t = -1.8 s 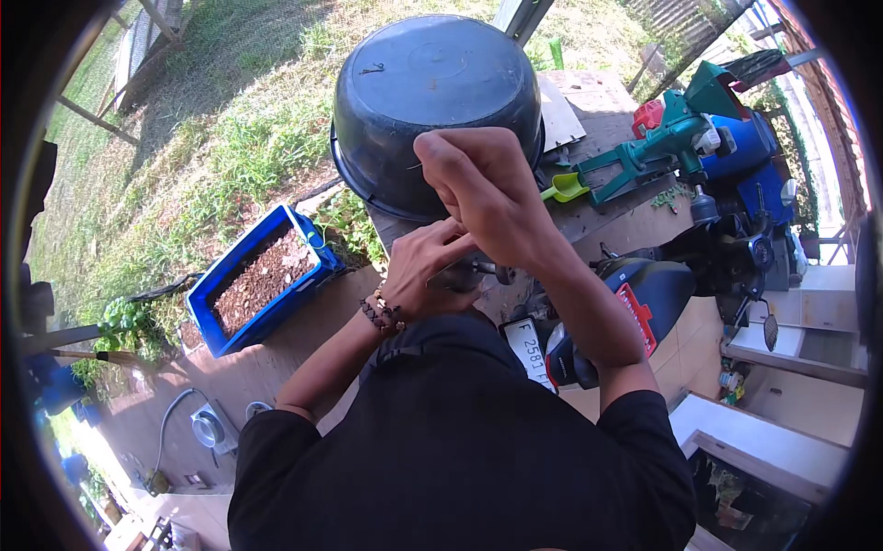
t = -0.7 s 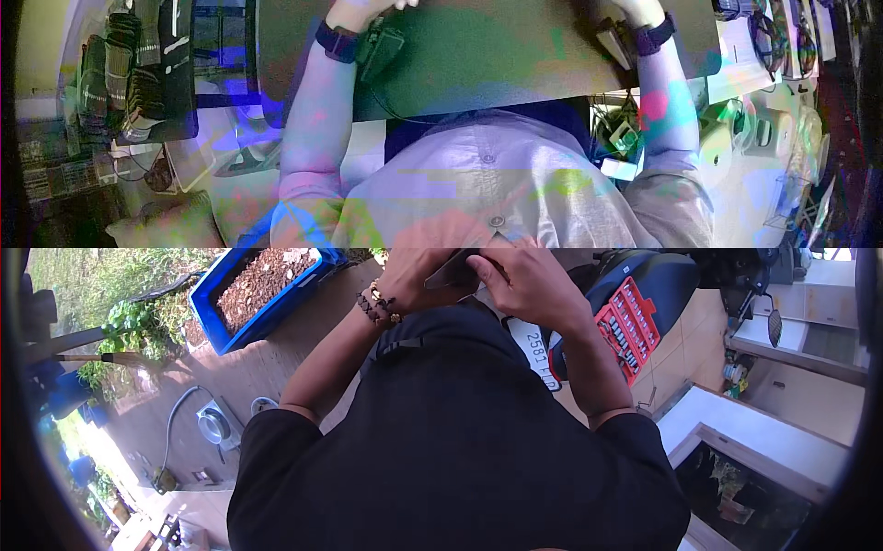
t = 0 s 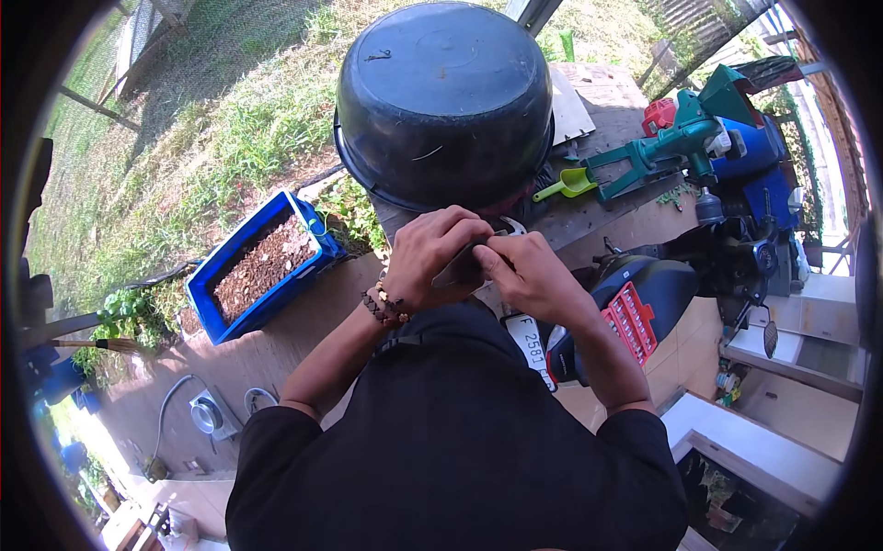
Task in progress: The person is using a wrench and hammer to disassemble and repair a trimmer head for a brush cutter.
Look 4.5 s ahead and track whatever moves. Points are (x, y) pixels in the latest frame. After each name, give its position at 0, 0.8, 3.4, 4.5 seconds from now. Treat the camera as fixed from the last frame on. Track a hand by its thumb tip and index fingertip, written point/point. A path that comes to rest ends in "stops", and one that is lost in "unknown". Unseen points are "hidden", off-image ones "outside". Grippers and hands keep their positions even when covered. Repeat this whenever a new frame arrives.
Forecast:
flat dark metal cutter blade: (459, 267) (448, 258) (451, 251) (460, 265)
slim socket driver with red and black handle: hidden hidden (504, 281) (492, 259)
right hand: (477, 263)/(485, 266) (470, 261)/(485, 256) (541, 250)/(538, 255) (545, 255)/(541, 252)

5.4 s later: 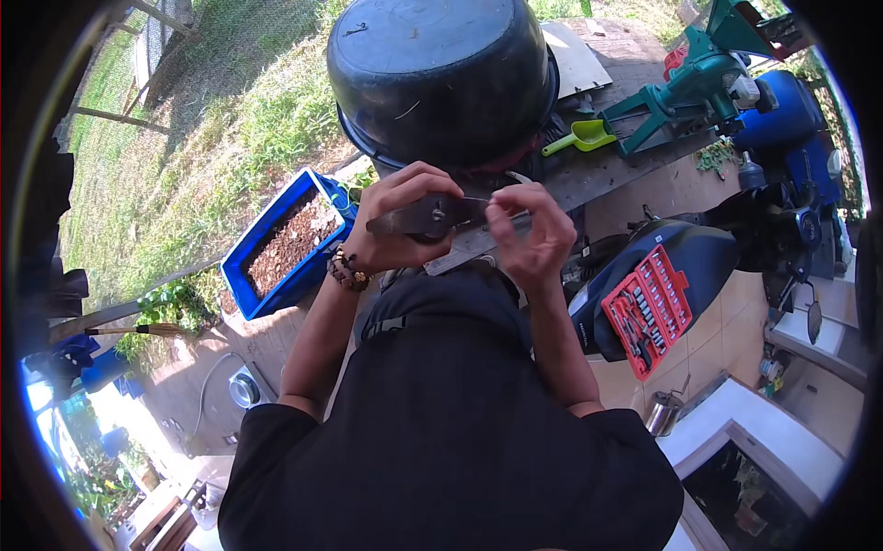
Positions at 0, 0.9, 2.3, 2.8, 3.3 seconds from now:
flat dark metal cutter blade: (430, 215) (517, 146) (494, 159) (446, 188) (443, 183)
long-shaft brush cutter with red head: (429, 234) (423, 173) (391, 136) (389, 147) (388, 145)
left hand: (457, 227)/(465, 192) (448, 194)/(447, 148) (424, 145)/(429, 104) (421, 144)/(439, 108) (414, 143)/(441, 110)
right hand: (511, 217)/(524, 196) (537, 162)/(534, 191) (501, 181)/(504, 174) (450, 200)/(456, 192) (443, 200)/(447, 194)

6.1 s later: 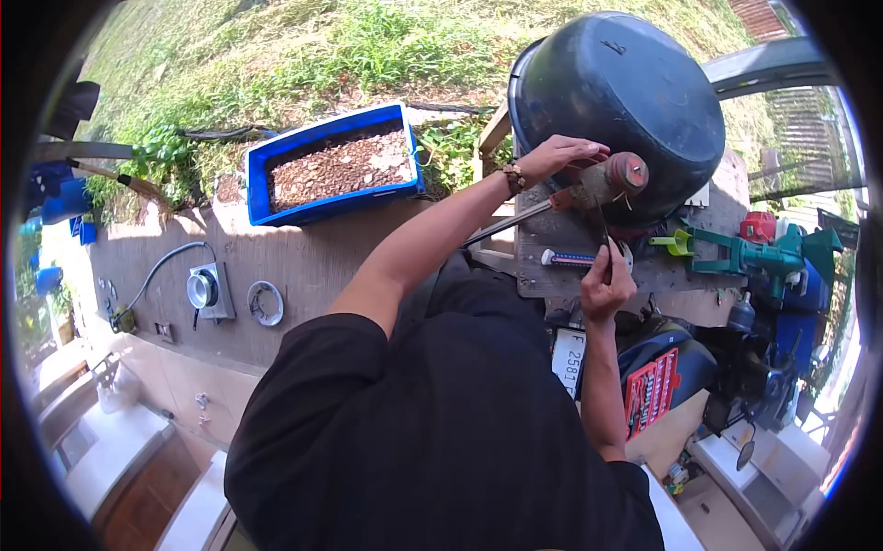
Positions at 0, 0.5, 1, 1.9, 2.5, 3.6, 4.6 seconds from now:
flat dark metal cutter blade: hidden (583, 204) (573, 208) (469, 359) (365, 474) (362, 458) (495, 294)
long-shaft brush cutter with red head: (597, 185) (547, 188) stops
claw hammer with red and blue handle: (579, 259) (579, 259) (579, 259) (579, 259) (579, 259) (585, 251) (646, 294)
left hand: (602, 161)/(614, 158) (553, 224)/(563, 185) (538, 238)/(539, 190) (430, 366)/(424, 353) (354, 497)/(332, 499) (330, 445)/(338, 441) (506, 292)/(504, 277)

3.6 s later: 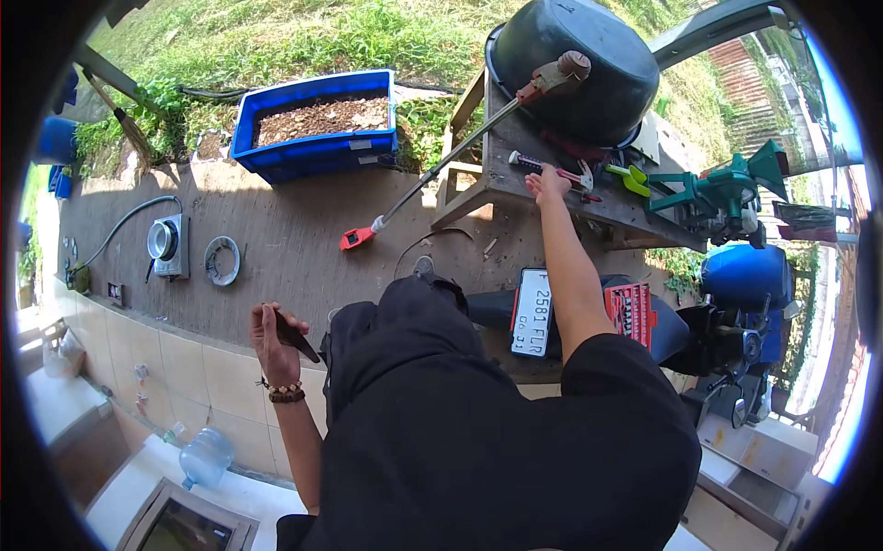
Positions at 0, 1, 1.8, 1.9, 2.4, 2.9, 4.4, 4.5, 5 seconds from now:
flat dark metal cutter blade: (295, 337) (467, 193) (491, 177) (490, 178) (489, 181) (487, 180) (495, 182) (484, 182) (488, 180)
claw hammer with red and blue handle: (552, 171) (607, 187) (536, 205) (536, 200) (528, 190) (548, 191) (548, 200) (528, 201) (545, 192)
left hand: (262, 306)/(273, 304) (479, 188)/(477, 183) (495, 180)/(475, 171) (491, 183)/(467, 181) (493, 183)/(466, 190) (491, 184)/(463, 190) (494, 181)/(483, 189) (481, 179)/(470, 187) (483, 178)/(472, 187)
right hand: (540, 165)/(540, 173) (613, 186)/(603, 176) (533, 212)/(531, 222) (535, 207)/(533, 218) (527, 201)/(530, 210) (542, 197)/(539, 204) (540, 204)/(542, 213) (525, 206)/(530, 214) (536, 197)/(538, 203)

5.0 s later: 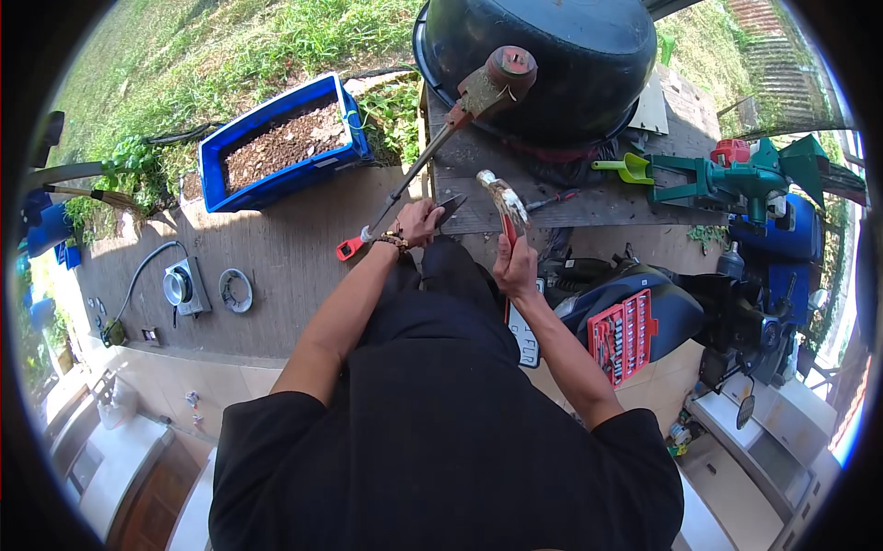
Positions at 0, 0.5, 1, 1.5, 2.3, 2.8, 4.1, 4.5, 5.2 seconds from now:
claw hammer with red and blue handle: (509, 227) (522, 244) (513, 235) (494, 210) (515, 230) (527, 241) (501, 223) (515, 222) (534, 242)
left hand: (442, 208)/(432, 220) (434, 198)/(442, 217) (461, 208)/(441, 222) (435, 209)/(425, 226) (446, 207)/(432, 225) (436, 198)/(435, 224) (441, 210)/(426, 230) (438, 226)/(430, 223) (437, 190)/(452, 179)
right hand: (499, 234)/(505, 235) (516, 251)/(515, 261) (510, 244)/(508, 259) (492, 228)/(492, 237) (496, 228)/(497, 234) (527, 253)/(514, 268) (499, 232)/(499, 237) (504, 233)/(505, 247) (488, 241)/(514, 243)

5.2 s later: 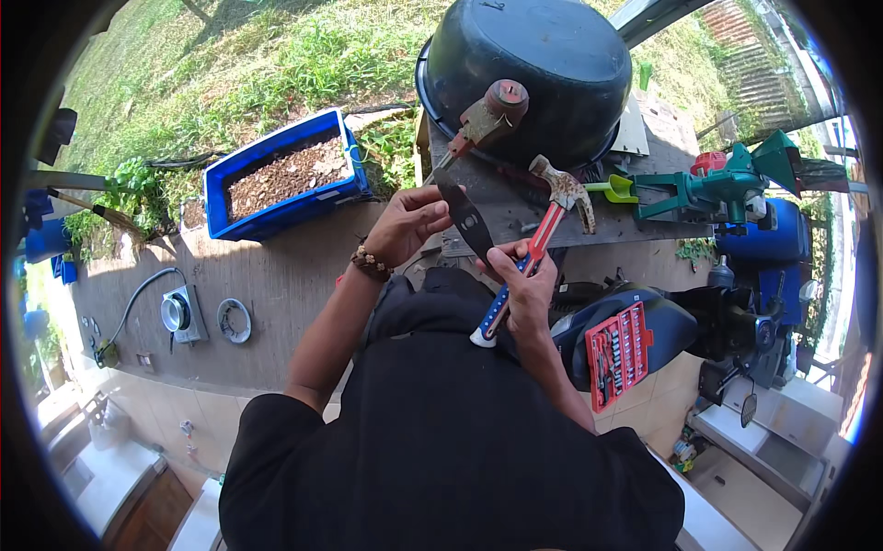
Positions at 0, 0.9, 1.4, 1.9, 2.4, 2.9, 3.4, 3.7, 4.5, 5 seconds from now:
flat dark metal cutter blade: (466, 219) (454, 228) (449, 232) (451, 233) (450, 230) (450, 227) (451, 232) (448, 233) (461, 234) (485, 245)
claw hammer with red and blue handle: (533, 251) (539, 268) (500, 226) (517, 234) (511, 244) (506, 252) (504, 246) (489, 255) (518, 253) (565, 238)
left hand: (445, 207)/(457, 198) (451, 226)/(434, 223) (443, 234)/(432, 256) (446, 234)/(434, 257) (446, 232)/(435, 254) (444, 230)/(431, 247) (445, 237)/(431, 251) (446, 237)/(433, 252) (446, 241)/(449, 244) (454, 244)/(463, 230)
right hand: (492, 252)/(514, 253) (523, 262)/(526, 277) (500, 240)/(503, 251) (504, 248)/(503, 250) (494, 254)/(499, 260) (506, 261)/(506, 272) (506, 250)/(508, 259) (489, 260)/(494, 266) (506, 258)/(506, 276) (520, 252)/(553, 245)

